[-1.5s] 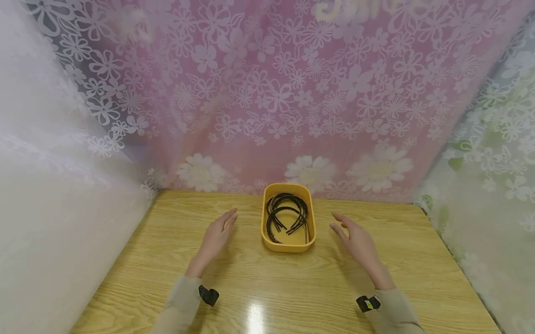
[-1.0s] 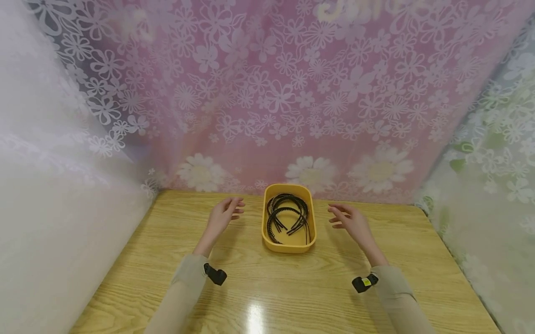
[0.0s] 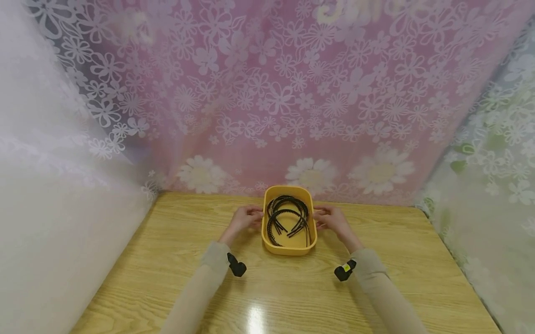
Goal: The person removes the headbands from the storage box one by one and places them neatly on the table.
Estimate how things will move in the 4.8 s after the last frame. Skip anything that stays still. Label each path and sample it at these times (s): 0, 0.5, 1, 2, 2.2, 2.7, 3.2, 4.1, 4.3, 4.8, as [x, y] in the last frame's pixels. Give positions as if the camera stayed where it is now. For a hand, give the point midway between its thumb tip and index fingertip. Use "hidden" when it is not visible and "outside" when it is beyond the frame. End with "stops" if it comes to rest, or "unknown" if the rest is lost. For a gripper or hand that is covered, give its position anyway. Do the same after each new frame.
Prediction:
yellow storage box: [289, 221] [289, 221] [290, 222] [290, 226] [290, 227] [290, 231] [291, 233] [290, 240] [290, 241] [291, 246]
left hand: [269, 212] [270, 212] [270, 213] [270, 217] [270, 218] [270, 221] [270, 223] [269, 230] [269, 232] [268, 235]
right hand: [318, 210] [319, 211] [319, 212] [319, 216] [320, 217] [321, 219] [321, 222] [321, 229] [321, 231] [322, 235]

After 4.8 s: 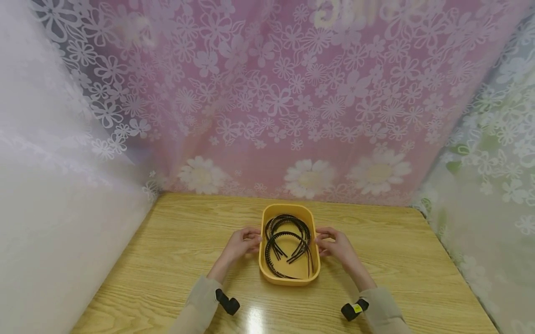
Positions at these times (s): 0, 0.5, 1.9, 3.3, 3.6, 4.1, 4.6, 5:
right hand: [321, 234] [321, 239] [322, 244] [325, 240] [325, 230] [304, 231] [297, 234] [294, 239]

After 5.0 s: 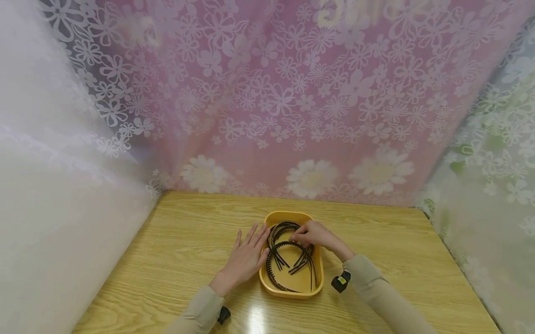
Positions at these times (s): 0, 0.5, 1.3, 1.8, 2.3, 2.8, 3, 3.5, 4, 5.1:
black toothed headband: [288, 242] [288, 243] [289, 243] [291, 233] [298, 217] [302, 209] [307, 207] [319, 199] [334, 195] [341, 206]
right hand: [296, 238] [296, 240] [301, 246] [306, 238] [316, 224] [322, 219] [326, 216] [342, 209] [358, 206] [364, 216]

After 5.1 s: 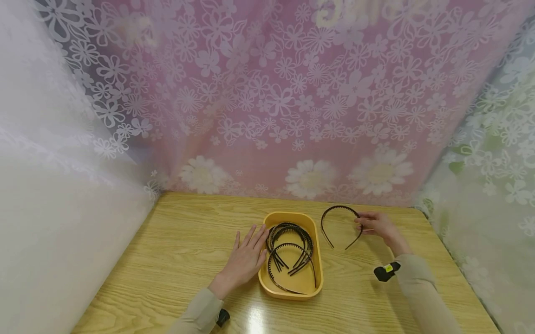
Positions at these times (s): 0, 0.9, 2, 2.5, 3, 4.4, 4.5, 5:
right hand: [363, 216] [360, 220] [360, 223] [360, 223] [362, 212] [337, 209] [334, 209] [317, 213]

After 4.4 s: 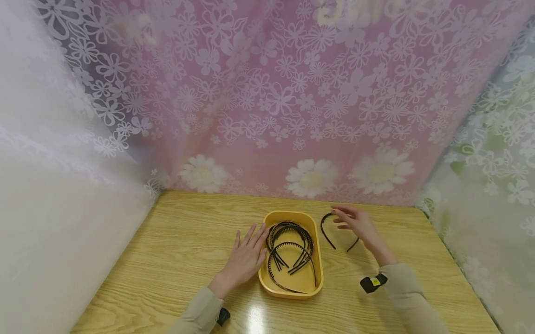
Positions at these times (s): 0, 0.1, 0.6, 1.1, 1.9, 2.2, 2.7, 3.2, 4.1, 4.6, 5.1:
dark brown toothed headband: [288, 242] [288, 242] [288, 242] [288, 242] [288, 244] [288, 243] [289, 241] [294, 227] [305, 212] [315, 208] [325, 207]
right hand: [338, 208] [335, 209] [318, 212] [302, 225] [296, 240] [297, 243] [300, 240] [310, 229] [324, 219] [336, 215] [347, 215]

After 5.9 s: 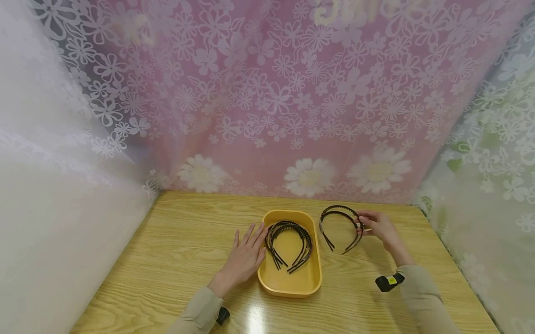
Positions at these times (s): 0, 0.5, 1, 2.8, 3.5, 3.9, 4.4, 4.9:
dark brown toothed headband: [340, 206] [352, 206] [363, 207] [383, 216] stops
right hand: [363, 214] [374, 214] [386, 216] [408, 223] [405, 224] [406, 224] [405, 221] [398, 214]

